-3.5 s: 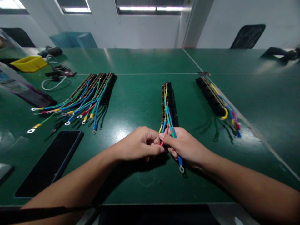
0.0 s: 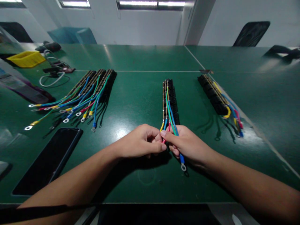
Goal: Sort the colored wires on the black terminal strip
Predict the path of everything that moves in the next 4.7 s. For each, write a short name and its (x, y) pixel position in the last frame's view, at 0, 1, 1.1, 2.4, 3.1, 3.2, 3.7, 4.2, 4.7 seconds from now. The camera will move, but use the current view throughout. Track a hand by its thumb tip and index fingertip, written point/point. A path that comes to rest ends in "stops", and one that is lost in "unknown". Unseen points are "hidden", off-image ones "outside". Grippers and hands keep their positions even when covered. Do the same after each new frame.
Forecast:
left hand: (169, 147)/(158, 149) (167, 146)/(159, 150) (167, 146)/(162, 153) (167, 149)/(157, 150) (168, 149)/(157, 149) (168, 148)/(156, 149) (170, 154)/(157, 149) (167, 150)/(157, 149) (167, 147)/(157, 149)

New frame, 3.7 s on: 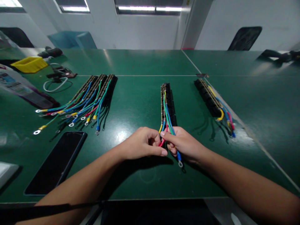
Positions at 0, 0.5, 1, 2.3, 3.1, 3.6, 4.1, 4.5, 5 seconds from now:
left hand: (168, 154)/(156, 150) (166, 150)/(156, 149) (165, 148)/(156, 149) (166, 143)/(157, 148) (164, 150)/(159, 148) (162, 144)/(160, 142) (164, 147)/(161, 145) (163, 142)/(161, 142) (163, 142)/(160, 142)

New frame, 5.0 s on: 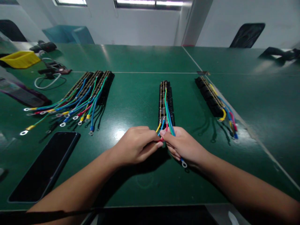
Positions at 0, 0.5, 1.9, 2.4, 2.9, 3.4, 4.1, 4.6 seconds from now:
left hand: (161, 145)/(158, 144) (161, 145)/(158, 145) (162, 143)/(157, 146) (163, 151)/(157, 150) (164, 154)/(155, 155) (165, 154)/(156, 153) (165, 150)/(156, 152) (165, 152)/(155, 151)

